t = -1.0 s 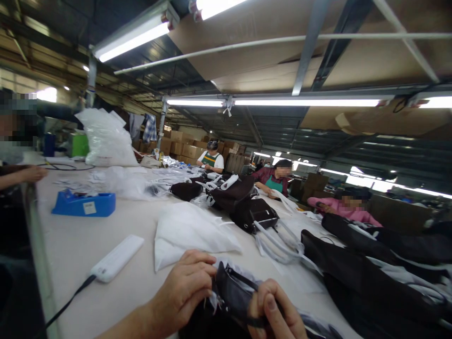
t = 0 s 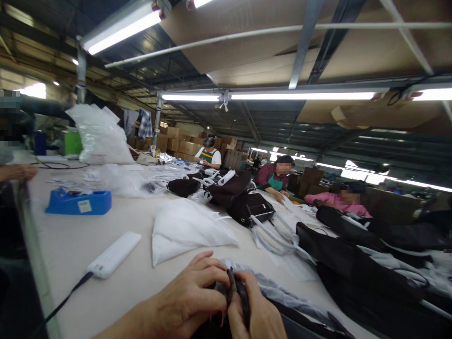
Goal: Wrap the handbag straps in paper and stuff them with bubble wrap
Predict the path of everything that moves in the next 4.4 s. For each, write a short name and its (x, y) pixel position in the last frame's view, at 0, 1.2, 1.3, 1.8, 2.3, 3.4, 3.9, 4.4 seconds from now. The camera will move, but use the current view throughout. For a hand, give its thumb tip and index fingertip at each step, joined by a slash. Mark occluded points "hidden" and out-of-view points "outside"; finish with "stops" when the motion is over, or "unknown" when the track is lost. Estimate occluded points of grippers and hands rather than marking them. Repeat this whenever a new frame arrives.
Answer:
black handbag with wrapped straps: (261, 320) (288, 328) (293, 330) (298, 333) (277, 329) (248, 310) (264, 302) (285, 302)
left hand: (219, 314)/(228, 325) (232, 278)/(242, 273) (236, 281)/(247, 279) (246, 316)/(251, 242) (227, 299)/(220, 291) (192, 290)/(200, 256) unknown
right hand: (235, 289)/(229, 278) (230, 303)/(218, 306) (231, 300)/(222, 298) (244, 311)/(230, 318) (266, 278)/(247, 275) unknown

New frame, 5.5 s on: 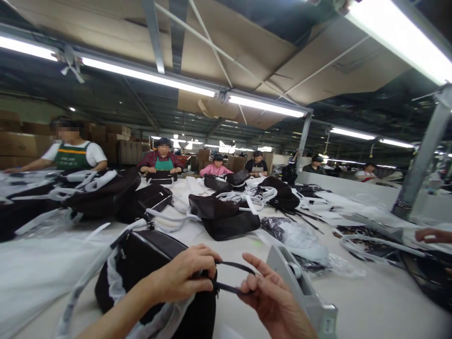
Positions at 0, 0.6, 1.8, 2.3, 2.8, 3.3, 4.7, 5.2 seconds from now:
black handbag with wrapped straps: (155, 281) (158, 292) (141, 275) (138, 261) (137, 266) (137, 268) (143, 273) (144, 273)
white paper sleeve: hidden outside (244, 258) (236, 236) (237, 239) (238, 240) (208, 265) (218, 268)
left hand: (213, 285)/(209, 286) (225, 277)/(228, 286) (211, 257)/(212, 274) (212, 255)/(213, 270) (210, 253)/(211, 268) (211, 254)/(210, 269) (188, 278)/(200, 261) (194, 268)/(204, 262)
right hand: (254, 270)/(246, 256) (258, 282)/(251, 274) (241, 271)/(242, 270) (233, 236)/(235, 247) (237, 241)/(232, 240) (240, 239)/(234, 239) (208, 266)/(198, 249) (214, 284)/(213, 233)

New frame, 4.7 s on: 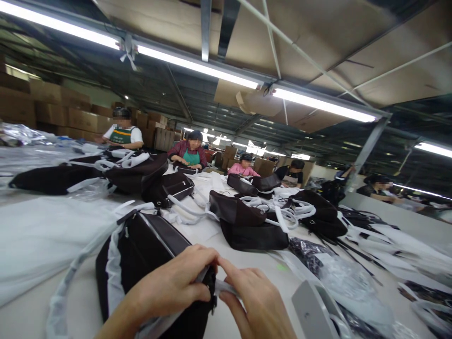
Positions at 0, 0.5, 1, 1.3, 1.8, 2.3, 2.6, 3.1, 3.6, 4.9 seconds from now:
black handbag with wrapped straps: (152, 268) (153, 270) (147, 264) (143, 261) (156, 265) (162, 262) (162, 263) (160, 264) (158, 264) (149, 270)
white paper sleeve: (227, 288) (239, 298) (246, 280) (234, 282) (263, 274) (256, 259) (255, 257) (256, 261) (240, 255) (236, 264)
left hand: (200, 294)/(217, 276) (209, 284)/(222, 280) (206, 280)/(217, 275) (194, 290)/(218, 270) (229, 277)/(239, 286) (227, 274)/(238, 272) (227, 273)/(235, 272) (230, 269)/(237, 273) (227, 263)/(234, 264) (229, 273)/(231, 270)
right hand: (225, 288)/(217, 261) (230, 315)/(239, 248) (224, 292)/(227, 267) (213, 282)/(211, 281) (240, 271)/(241, 274) (235, 270)/(243, 261) (236, 267)/(246, 255) (236, 263)/(248, 253) (250, 271)/(235, 258) (238, 262)/(230, 263)

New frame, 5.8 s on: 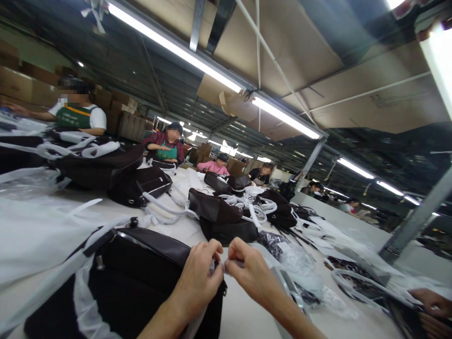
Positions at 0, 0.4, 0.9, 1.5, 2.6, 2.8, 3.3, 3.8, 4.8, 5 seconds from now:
black handbag with wrapped straps: (134, 284) (131, 286) (129, 281) (135, 275) (159, 270) (158, 272) (150, 275) (133, 276) (129, 272) (127, 271)
white paper sleeve: (236, 264) (237, 272) (228, 264) (228, 262) (238, 258) (237, 255) (235, 255) (237, 261) (232, 251) (232, 250)
piece of clear tape: hidden hidden hidden hidden hidden hidden outside (224, 278) (218, 269) (218, 268)
left hand: (216, 266)/(222, 263) (221, 273)/(225, 277) (218, 271)/(220, 275) (220, 266)/(222, 273) (219, 262)/(220, 266) (219, 263)/(220, 265) (217, 264)/(218, 268) (213, 266)/(218, 271) (212, 264)/(210, 276) (213, 264)/(210, 277)
right hand: (233, 265)/(233, 262) (231, 261)/(227, 250) (224, 268)/(222, 268) (235, 262)/(230, 269) (314, 318)/(318, 320) (318, 318)/(321, 319) outside (223, 274)/(223, 286) (219, 266)/(223, 275) (216, 269)/(210, 267)

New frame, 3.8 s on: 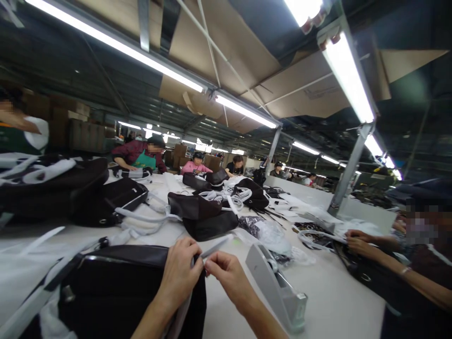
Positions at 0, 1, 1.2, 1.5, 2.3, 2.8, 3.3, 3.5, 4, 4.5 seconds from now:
white paper sleeve: (215, 248) (210, 241) (210, 240) (211, 244) (217, 253) (218, 260) (219, 254) (219, 254) (219, 246) (214, 246)
left hand: (196, 259)/(201, 262) (194, 257)/(193, 268) (195, 257)/(194, 269) (193, 257)/(192, 262) (195, 257)/(198, 253) (190, 251)/(195, 258) (195, 245)/(198, 256) (195, 247)/(199, 258) (197, 260)/(206, 270) (195, 252)/(200, 249)
right hand: (203, 262)/(205, 272) (201, 257)/(205, 264) (198, 260)/(193, 260) (196, 262)/(192, 255) (200, 261)/(197, 256) (201, 262)/(198, 257) (203, 258)/(200, 253) (203, 257)/(199, 254) (202, 255)/(199, 258) (203, 255)/(203, 257)

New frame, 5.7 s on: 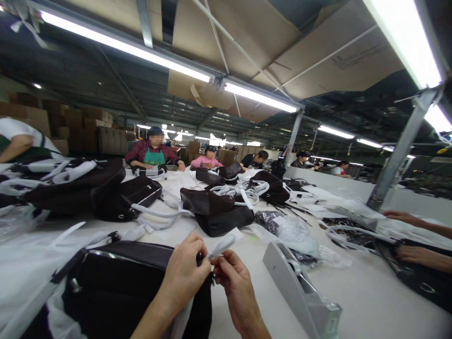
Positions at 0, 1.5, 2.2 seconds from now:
white paper sleeve: (222, 246) (204, 235) (205, 239)
left hand: (202, 259)/(205, 263) (204, 249)/(202, 259) (205, 254)/(212, 263)
right hand: (218, 257)/(214, 259) (207, 260)/(208, 271) (199, 258)/(208, 257)

